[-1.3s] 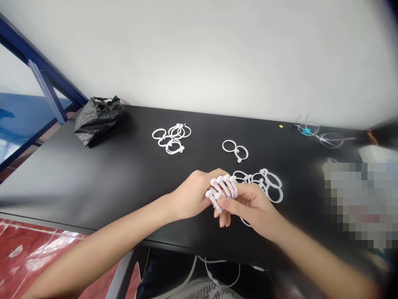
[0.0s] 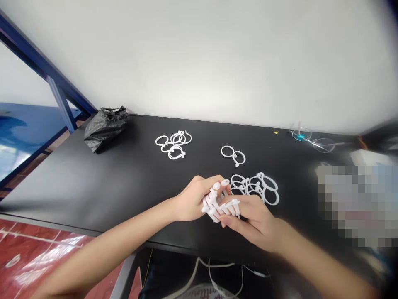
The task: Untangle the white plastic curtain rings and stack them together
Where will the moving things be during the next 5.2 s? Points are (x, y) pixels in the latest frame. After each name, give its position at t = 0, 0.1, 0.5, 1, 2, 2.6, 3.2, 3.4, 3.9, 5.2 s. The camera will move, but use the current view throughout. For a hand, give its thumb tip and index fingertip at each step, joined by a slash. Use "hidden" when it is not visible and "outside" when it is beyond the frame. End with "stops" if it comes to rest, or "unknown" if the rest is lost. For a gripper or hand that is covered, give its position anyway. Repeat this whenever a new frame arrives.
bunch of white curtain rings: (220, 204) (221, 205) (220, 193) (168, 149) (183, 162) stops
white curtain ring: (228, 151) (228, 151) (228, 151) (228, 151) (228, 151) (228, 151) (230, 150) (229, 157) (214, 170) (216, 178)
white curtain ring: (239, 158) (239, 158) (239, 158) (239, 158) (239, 158) (239, 158) (247, 153) (255, 173) hidden hidden
left hand: (228, 190)/(227, 199) (229, 187)/(229, 200) (222, 195)/(223, 197) (173, 147)/(165, 154) (163, 128)/(164, 126) (183, 131)/(185, 129) (231, 156)/(226, 156) (233, 157)/(228, 163) (220, 155)/(209, 174) (219, 164)/(231, 162)
right hand: (222, 219)/(221, 231) (222, 219)/(222, 233) (228, 207)/(218, 220) (244, 169)/(234, 172) (255, 161)/(246, 163) (275, 150)/(267, 151) (249, 150)/(249, 153) (253, 165)/(251, 167) (240, 193)/(239, 192) (241, 187)/(239, 189)

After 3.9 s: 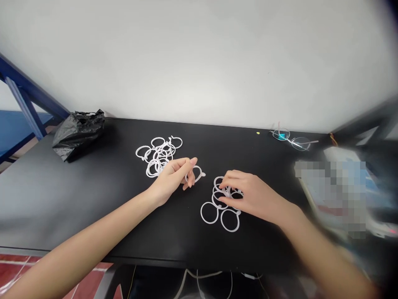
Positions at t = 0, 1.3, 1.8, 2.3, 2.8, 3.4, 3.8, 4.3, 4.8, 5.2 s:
white curtain ring: (195, 174) (195, 182) hidden hidden hidden hidden hidden hidden hidden hidden
white curtain ring: (209, 213) (209, 213) (209, 213) (209, 213) (209, 213) (227, 176) (204, 177) hidden hidden hidden
white curtain ring: (230, 220) (230, 220) (230, 220) (230, 220) (230, 220) (230, 220) (230, 220) (225, 213) (213, 181) hidden
left hand: (199, 158)/(189, 178) (196, 167)/(210, 165) (196, 167)/(213, 165) (199, 168)/(212, 162) (188, 156)/(209, 158) (194, 162)/(211, 161) (188, 157)/(212, 162) (193, 160)/(213, 163) (196, 163)/(217, 169) (214, 202)/(226, 198)
right hand: (222, 196)/(221, 194) (220, 190)/(216, 192) (227, 184)/(227, 185) (234, 167)/(234, 169) (216, 199)/(211, 199) (231, 170)/(233, 174) (231, 176)/(231, 182) (223, 200)/(226, 206) (229, 175)/(225, 176) (223, 181)/(215, 186)

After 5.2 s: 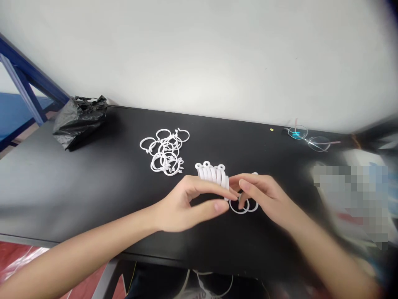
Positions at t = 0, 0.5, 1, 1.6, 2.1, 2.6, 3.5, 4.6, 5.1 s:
bunch of white curtain rings: (213, 175) (225, 200) (228, 202) (229, 206) (225, 199) (230, 204) (221, 199) (222, 201) (223, 205)
left hand: (229, 207)/(242, 202) (245, 267)/(247, 232) (245, 269)/(251, 233) (244, 275)/(250, 244) (237, 230)/(250, 254) (225, 214)/(202, 206) (211, 198)/(225, 189) (217, 202)/(233, 182) (218, 205)/(225, 199)
right hand: (237, 181)/(225, 185) (225, 205)/(208, 190) (227, 190)/(215, 190) (220, 196)/(206, 192) (244, 221)/(210, 186) (237, 219)/(222, 216) (213, 228)/(215, 213) (207, 213)/(206, 223) (206, 213)/(203, 222)

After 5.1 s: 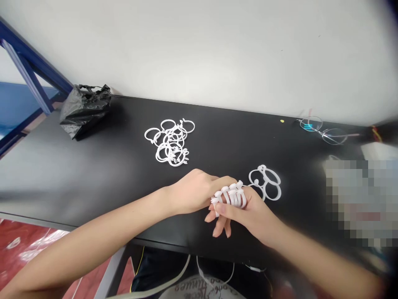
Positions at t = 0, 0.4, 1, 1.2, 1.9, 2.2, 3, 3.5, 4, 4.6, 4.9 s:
bunch of white curtain rings: (229, 197) (227, 197) (222, 190) (218, 192) (217, 192) (216, 189) (221, 192) (220, 194) (223, 189) stops
left hand: (224, 197)/(232, 191) (230, 192)/(224, 193) (223, 189)/(216, 191) (221, 186)/(224, 183) (227, 199)/(225, 197) (225, 198)/(222, 196) (221, 196)/(209, 193) (225, 199)/(213, 198) (223, 197)/(230, 177) (219, 192)/(224, 185) (221, 187)/(215, 192)
right hand: (213, 203)/(210, 212) (221, 201)/(212, 225) (221, 196)/(220, 206) (226, 191)/(225, 208) (220, 204)/(227, 228) (221, 208)/(221, 224) (219, 205)/(217, 216) (220, 213)/(219, 226) (207, 216)/(214, 210) (209, 211)/(213, 206) (214, 210)/(216, 211)

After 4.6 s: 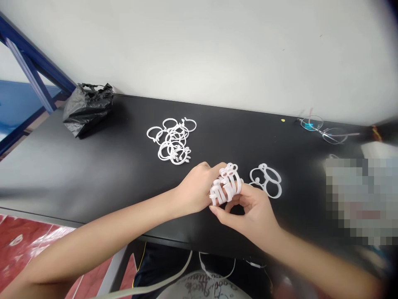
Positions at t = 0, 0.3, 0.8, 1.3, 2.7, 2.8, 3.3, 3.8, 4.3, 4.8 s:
bunch of white curtain rings: (226, 185) (226, 185) (232, 182) (234, 187) (172, 131) stops
bunch of white curtain rings: (266, 180) (266, 180) (266, 180) (266, 180) (266, 180) (266, 180) (266, 188) (255, 178) (245, 173) (234, 154)
left hand: (221, 190)/(226, 183) (223, 185)/(217, 190) (215, 178)/(204, 188) (223, 181)/(209, 191) (223, 169)/(217, 174) (221, 166)/(216, 172) (243, 210)/(244, 198) (217, 169)/(214, 171) (210, 149)/(209, 159) (212, 153)/(225, 160)
right hand: (212, 208)/(216, 203) (217, 207)/(218, 208) (222, 197)/(217, 209) (224, 203)/(221, 216) (230, 136)/(229, 132) (255, 151)/(256, 149) (276, 191)/(270, 185) (254, 174)/(252, 178) (251, 186)/(246, 183) (239, 167)/(238, 171)

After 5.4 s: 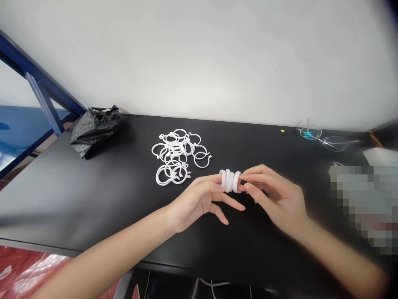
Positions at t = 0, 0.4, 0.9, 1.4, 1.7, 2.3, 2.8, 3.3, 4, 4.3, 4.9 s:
bunch of white curtain rings: (230, 181) (229, 187) (234, 194) (239, 209) (239, 210) (241, 213) (238, 207) (245, 215) (243, 207) (238, 201) (229, 208)
left hand: (228, 186)/(247, 183) (237, 188)/(245, 189) (242, 213)/(245, 216) (244, 226)/(245, 228) (253, 235)/(253, 245) (260, 232)/(268, 258) (257, 225)/(261, 253) (246, 230)/(238, 250) (241, 218)/(240, 206) (240, 214)/(239, 204) (232, 205)/(226, 199)
right hand: (247, 186)/(240, 183) (244, 191)/(236, 188) (250, 204)/(223, 205) (232, 224)/(217, 197) (228, 215)/(216, 200) (227, 204)/(211, 201) (239, 202)/(217, 194) (266, 266)/(238, 207) (255, 236)/(236, 219) (242, 227)/(238, 218) (229, 223)/(223, 223)

